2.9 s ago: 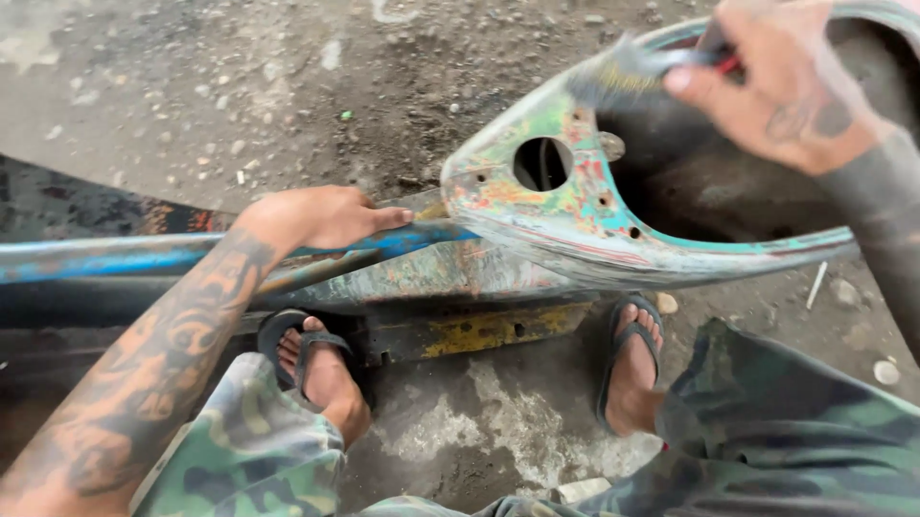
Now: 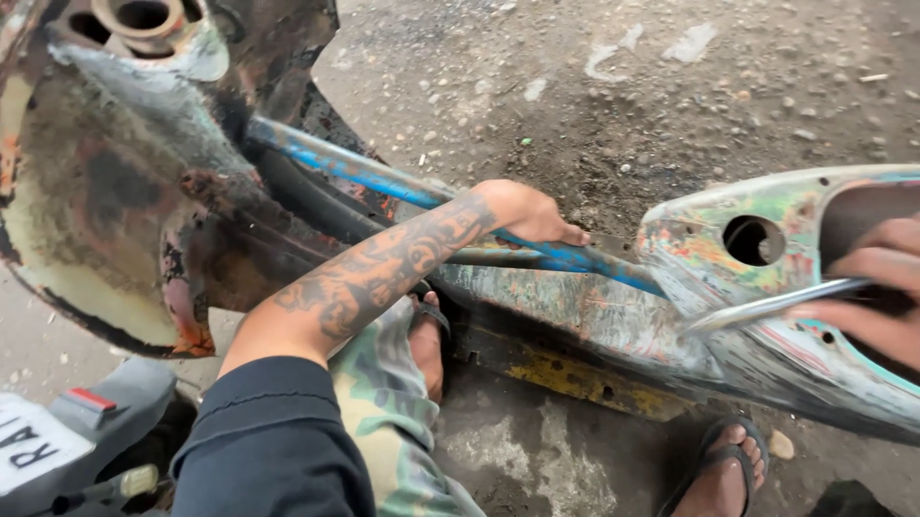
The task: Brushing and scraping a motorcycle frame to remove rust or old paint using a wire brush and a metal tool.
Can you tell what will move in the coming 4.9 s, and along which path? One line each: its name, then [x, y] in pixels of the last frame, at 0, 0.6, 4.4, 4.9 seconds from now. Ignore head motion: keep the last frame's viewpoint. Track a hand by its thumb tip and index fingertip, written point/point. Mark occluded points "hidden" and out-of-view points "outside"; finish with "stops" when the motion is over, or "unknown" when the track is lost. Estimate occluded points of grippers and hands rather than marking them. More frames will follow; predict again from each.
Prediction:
wire brush with red handle: hidden [784, 231] outside outside
left hand: [596, 240]/[546, 233] [604, 241]/[542, 240] [568, 222]/[529, 226] [447, 153]/[390, 184]

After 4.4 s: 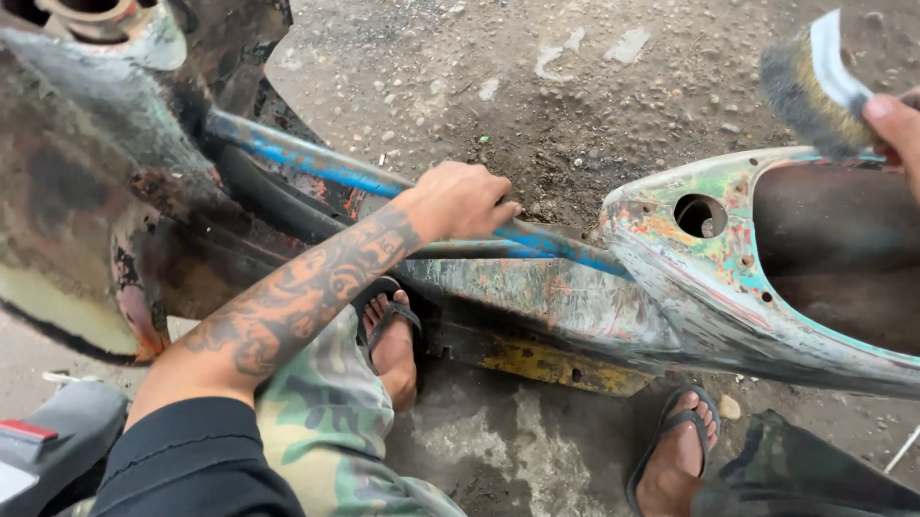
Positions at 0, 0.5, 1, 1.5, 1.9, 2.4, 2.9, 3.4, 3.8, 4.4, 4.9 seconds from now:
wire brush with red handle: [841, 98] [814, 165] [595, 304] [568, 268] [574, 268] [576, 276] [573, 304] [587, 307] [583, 308] [606, 316] [623, 313]
left hand: [520, 204]/[484, 210] [401, 140]/[345, 174] [394, 144]/[398, 150] [393, 139]/[388, 167] [392, 143]/[385, 168] [384, 138]/[376, 171] [386, 132]/[361, 166] [404, 136]/[366, 155] [406, 131]/[368, 155] stops
right hand: [873, 103]/[876, 127] [836, 235]/[839, 170] [612, 339]/[601, 296] [565, 299]/[574, 266] [567, 293]/[583, 266] [576, 289]/[566, 277] [575, 317]/[544, 319] [560, 331]/[548, 320] [570, 333]/[553, 331] [599, 338]/[583, 347] [621, 333]/[609, 341]

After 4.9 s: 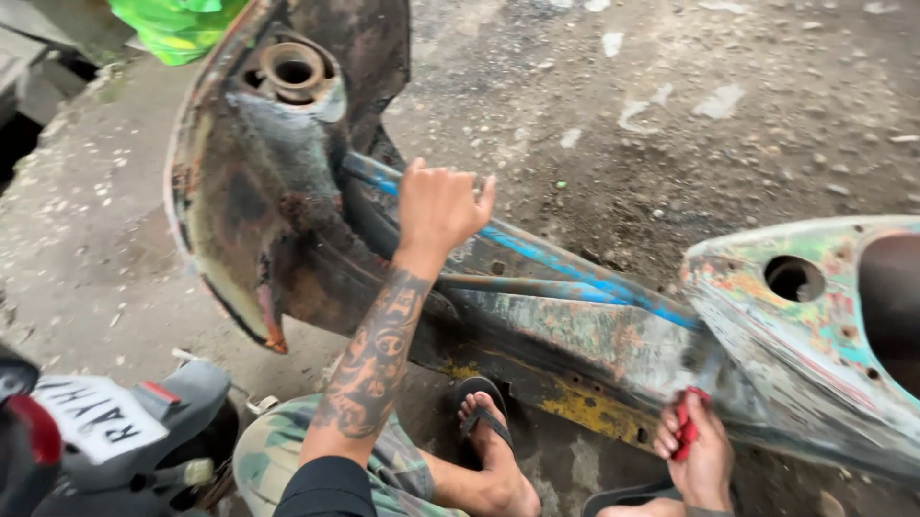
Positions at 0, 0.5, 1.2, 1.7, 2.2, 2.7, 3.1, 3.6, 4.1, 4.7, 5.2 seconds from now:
wire brush with red handle: [694, 376] [645, 360] [655, 320] [586, 322] [638, 351] [597, 316] [573, 309] [503, 264] [422, 236] [398, 192] [403, 148]
left hand: [496, 179]/[462, 204] [496, 175]/[458, 215] [501, 175]/[466, 215] [502, 173]/[467, 215] [495, 219]/[484, 208] [208, 235]/[179, 190] [226, 274]/[182, 182] [218, 276]/[177, 182] [211, 274]/[170, 184] [220, 273]/[178, 186] [227, 272]/[192, 180]
right hand: [691, 397]/[677, 404] [635, 398]/[620, 402] [636, 357]/[630, 365] [581, 363]/[581, 375] [632, 406]/[653, 369] [599, 377]/[611, 331] [577, 370]/[588, 325] [513, 333]/[522, 287] [443, 299]/[443, 245] [405, 253]/[417, 201] [383, 219]/[426, 172]

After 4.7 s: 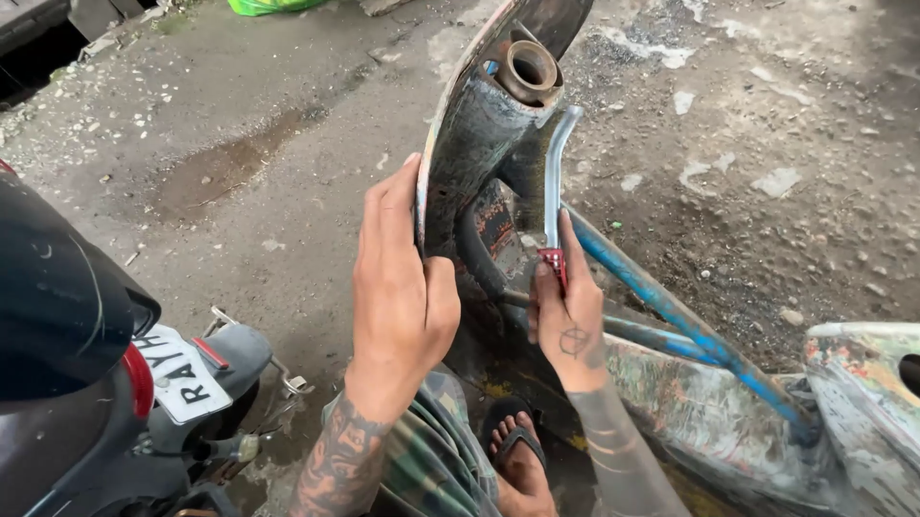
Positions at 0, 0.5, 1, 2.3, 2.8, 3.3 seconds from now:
wire brush with red handle: [552, 208] [575, 168] [578, 181] [513, 224] [520, 330] [506, 275]
left hand: [422, 259]/[417, 162] [439, 261]/[427, 159] [439, 271]/[419, 165] [441, 282]/[419, 174] [458, 283]/[432, 179] [455, 279]/[452, 185]
right hand: [548, 272]/[565, 222] [546, 234]/[580, 195] [531, 252]/[574, 213] [499, 272]/[526, 234] [517, 371]/[528, 335] [501, 326]/[518, 287]

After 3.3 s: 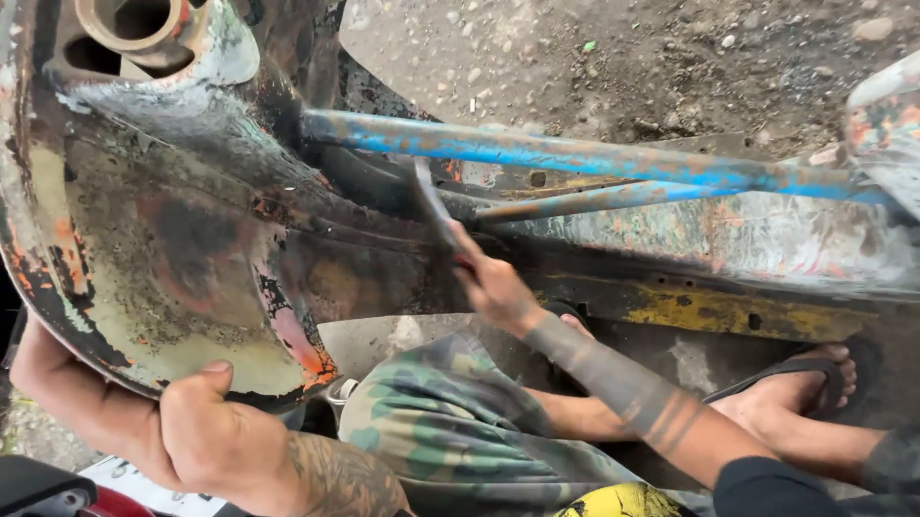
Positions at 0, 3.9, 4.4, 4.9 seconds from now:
wire brush with red handle: [440, 215] hidden [734, 140] [765, 234]
right hand: [464, 271]/[460, 221] [720, 212]/[723, 193] [728, 226]/[724, 222] [762, 290]/[779, 243]

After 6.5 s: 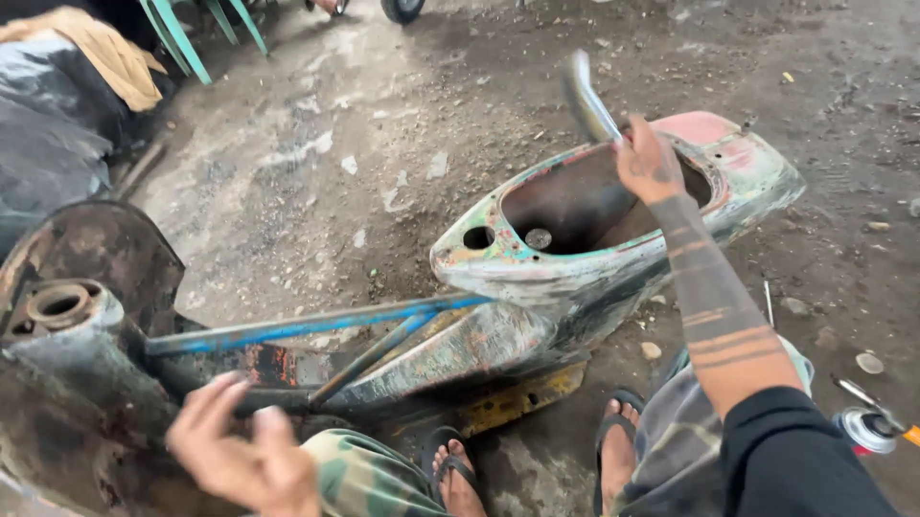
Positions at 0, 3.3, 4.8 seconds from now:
wire brush with red handle: [598, 112] [556, 162] [535, 182]
left hand: [257, 408]/[235, 390] [451, 249]/[438, 231] [449, 245]/[442, 232]
right hand: [622, 138]/[618, 131] [583, 188]/[575, 162] [557, 205]/[565, 211]

